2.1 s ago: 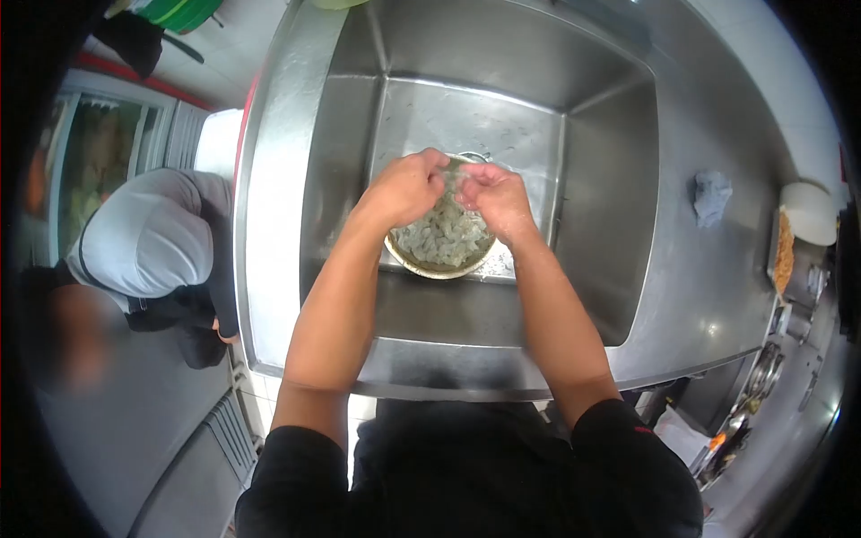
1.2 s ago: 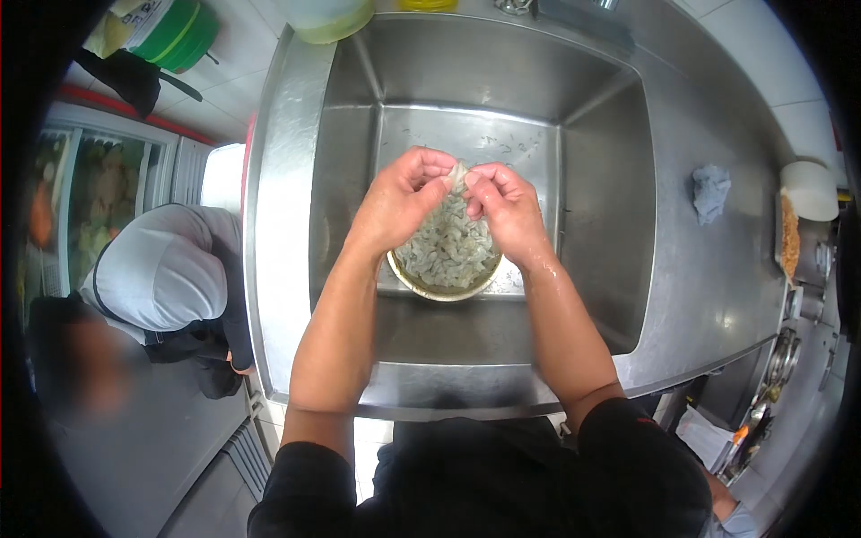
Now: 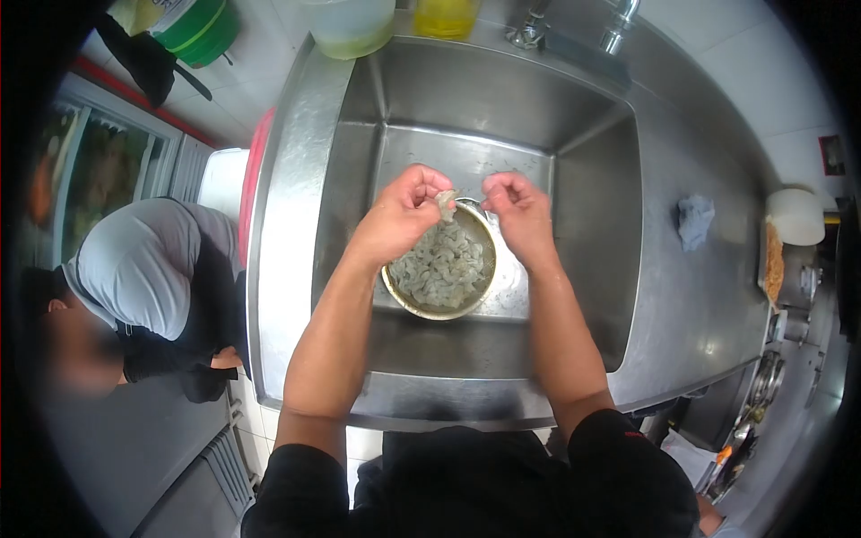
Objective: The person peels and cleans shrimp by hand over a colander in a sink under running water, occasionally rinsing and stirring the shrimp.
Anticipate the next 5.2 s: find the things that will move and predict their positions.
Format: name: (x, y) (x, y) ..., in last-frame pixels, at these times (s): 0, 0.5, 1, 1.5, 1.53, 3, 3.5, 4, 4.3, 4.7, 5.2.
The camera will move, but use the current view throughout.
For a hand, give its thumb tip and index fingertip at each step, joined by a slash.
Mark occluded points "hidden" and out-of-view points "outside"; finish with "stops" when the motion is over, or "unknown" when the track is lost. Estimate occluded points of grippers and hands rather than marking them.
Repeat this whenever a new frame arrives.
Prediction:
raw shrimp: hidden hidden hidden hidden hidden hidden hidden hidden (449, 226) (450, 198) (458, 197)
pile of raw shrimp: (440, 268) (440, 268) (440, 268) (455, 276) (456, 276) (427, 272) (427, 272) (434, 284) (440, 271) stops
left hand: (438, 204)/(446, 189) (439, 207)/(447, 188) (433, 215)/(419, 211) (431, 218)/(420, 217) (430, 219)/(420, 218) (433, 208)/(443, 214) (427, 206)/(406, 208) (423, 208)/(407, 212) (418, 212)/(408, 213) (445, 210)/(437, 202) (448, 212)/(446, 199)
right hand: (483, 186)/(482, 183) (489, 181)/(491, 183) (459, 272)/(450, 260) (434, 281)/(430, 281) (434, 280)/(430, 280) (467, 207)/(460, 200) (490, 238)/(498, 221) (443, 264)/(438, 257) (457, 225)/(455, 223) (465, 195)/(460, 194) (454, 200)/(452, 202)

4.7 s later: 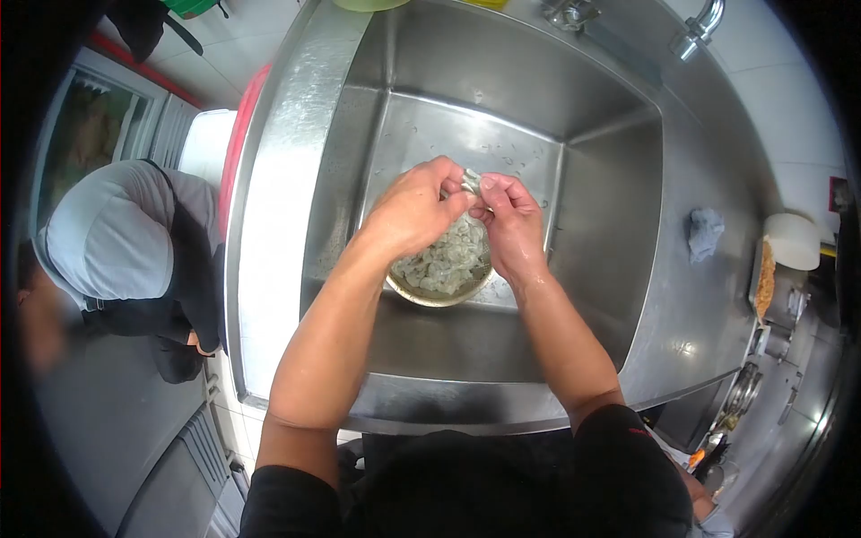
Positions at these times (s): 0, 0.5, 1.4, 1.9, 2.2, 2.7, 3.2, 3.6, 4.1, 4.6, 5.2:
raw shrimp: (471, 182) (481, 182) (468, 181) (479, 179) (472, 183) (463, 169) (474, 175) (472, 176) (469, 225) hidden hidden
left hand: (465, 196)/(455, 185) (469, 198)/(466, 182) (465, 178)/(468, 169) (475, 182)/(471, 166) (464, 177)/(469, 162) (452, 161)/(466, 145) (466, 174)/(468, 149) (464, 177)/(469, 155) (456, 211)/(448, 199) (445, 193)/(430, 193) (436, 189)/(423, 185)
right hand: (487, 180)/(480, 178) (477, 186)/(472, 187) (508, 183)/(497, 182) (484, 196)/(487, 183) (494, 196)/(490, 188) (582, 153)/(585, 144) (509, 193)/(512, 182) (480, 176)/(481, 169) (533, 189)/(543, 176) (448, 265)/(447, 256) (435, 224)/(434, 218)

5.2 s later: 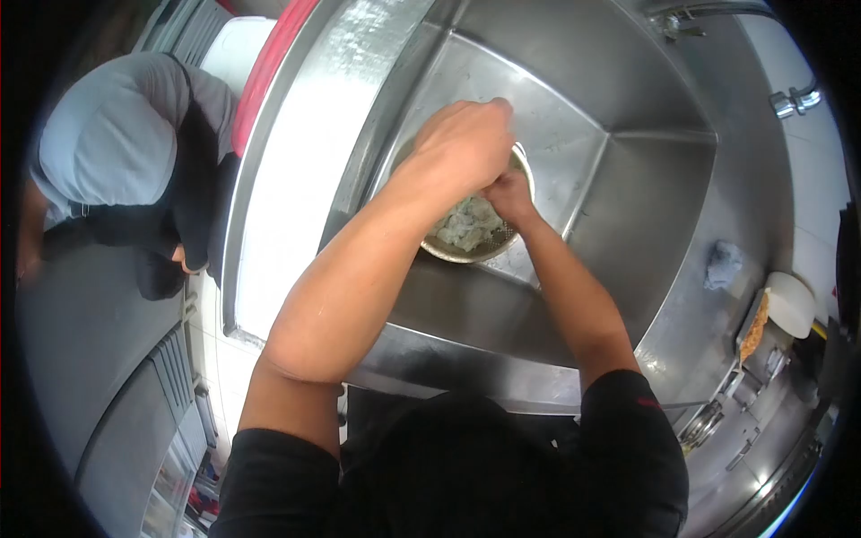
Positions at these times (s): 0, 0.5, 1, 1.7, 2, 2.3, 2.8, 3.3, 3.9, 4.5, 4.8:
raw shrimp: hidden hidden hidden hidden (515, 175) (548, 163) (554, 158) (562, 124) (569, 126) hidden hidden
left hand: (507, 139)/(490, 131) (533, 144)/(539, 136) (507, 159)/(513, 138) (497, 158)/(489, 145) (501, 172)/(511, 155) (532, 168)/(538, 158) (538, 158)/(557, 153) (556, 121)/(554, 119) (572, 136)/(571, 120) (538, 191)/(518, 175) (524, 189)/(499, 173)
right hand: (475, 176)/(474, 170) (573, 152)/(568, 144) (591, 186)/(599, 176) (480, 211)/(484, 205) (518, 188)/(515, 179) (554, 174)/(560, 150) (567, 178)/(574, 170) (591, 183)/(600, 177) (571, 150)/(576, 147) (629, 167)/(637, 173) (553, 233)/(561, 208)

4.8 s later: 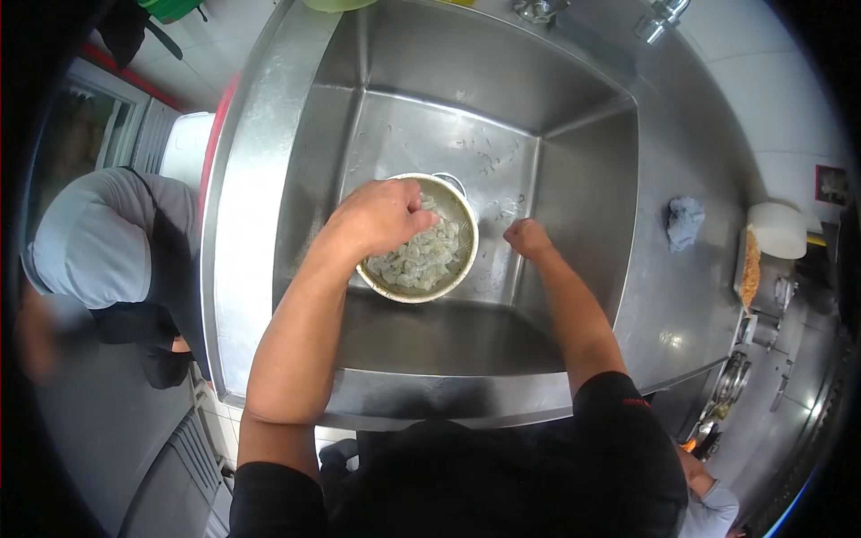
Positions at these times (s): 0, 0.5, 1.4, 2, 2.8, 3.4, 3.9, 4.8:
raw shrimp: hidden hidden hidden hidden hidden hidden (434, 225) (438, 181)
pile of raw shrimp: (418, 254) (418, 254) (418, 254) (405, 250) (403, 243) (407, 244) (413, 248) (413, 248)
left hand: (429, 223)/(407, 216) (425, 220)/(403, 215) (550, 131)/(556, 143) (404, 191)/(380, 193) (375, 165)/(355, 173) (374, 165)/(353, 169) (374, 173)/(356, 177) (426, 185)/(428, 168)
right hand: (505, 250)/(508, 224) (494, 24)/(562, 2) (531, 121)/(520, 125) (422, 271)/(415, 216) (447, 280)/(433, 242) (437, 227)/(433, 226) (433, 231)/(436, 223) (451, 188)/(437, 189)

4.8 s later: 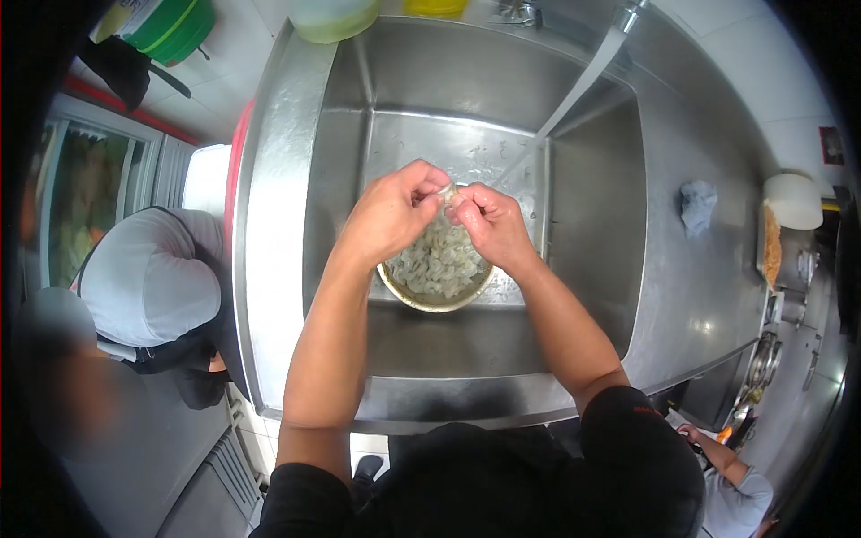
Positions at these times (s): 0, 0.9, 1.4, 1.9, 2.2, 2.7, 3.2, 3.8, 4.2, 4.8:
raw shrimp: (448, 195) (442, 192) (435, 187) (428, 183) (430, 190) hidden hidden hidden hidden hidden
left hand: (437, 200)/(437, 183) (432, 195)/(439, 184) (431, 195)/(438, 181) (433, 198)/(438, 189) (431, 204)/(439, 193) (424, 196)/(424, 201) (421, 197)/(400, 206) (423, 199)/(405, 204) stops
right hand: (461, 200)/(449, 202) (484, 159)/(495, 151) (440, 188)/(438, 172) (448, 181)/(446, 173) (470, 152)/(462, 156) (512, 187)/(520, 171) (432, 286)/(402, 238) (468, 285)/(453, 256) (475, 259)/(476, 244) (466, 299)/(456, 270)

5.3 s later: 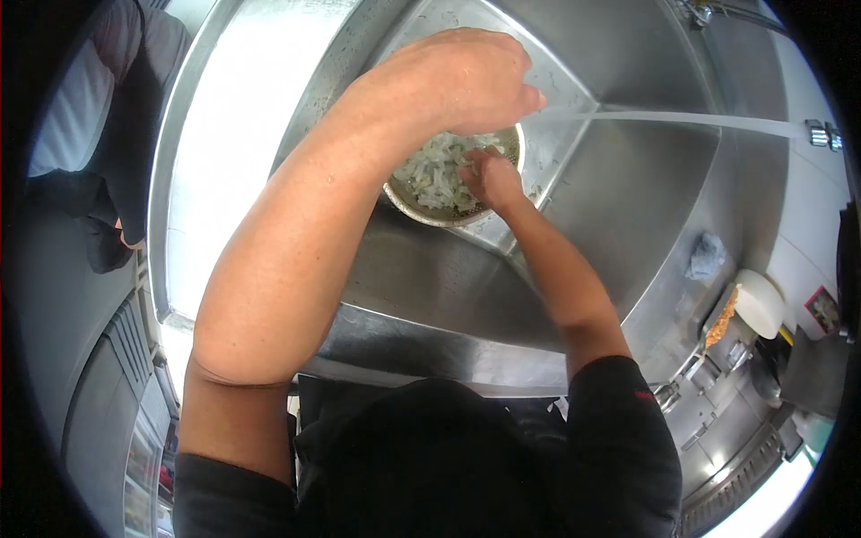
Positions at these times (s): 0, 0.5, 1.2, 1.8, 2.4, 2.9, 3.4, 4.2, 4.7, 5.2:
raw shrimp: hidden (524, 94) (589, 100) (597, 101) (592, 97) (567, 78) hidden hidden hidden hidden
left hand: (532, 94)/(491, 89) (518, 87)/(489, 80) (574, 97)/(569, 93) (597, 76)/(592, 96) (580, 95)/(594, 96) (559, 85)/(540, 73) (521, 109)/(481, 95) (521, 106)/(483, 100) (517, 104)/(480, 92) (503, 99)/(466, 93)
right hand: (463, 170)/(471, 161) (506, 115)/(515, 111) (578, 124)/(592, 123) (624, 107)/(634, 87) (665, 84)/(665, 74) (589, 77)/(584, 74) (483, 162)/(491, 137) (471, 146)/(459, 127) (484, 167)/(490, 158) (431, 163)/(435, 123)

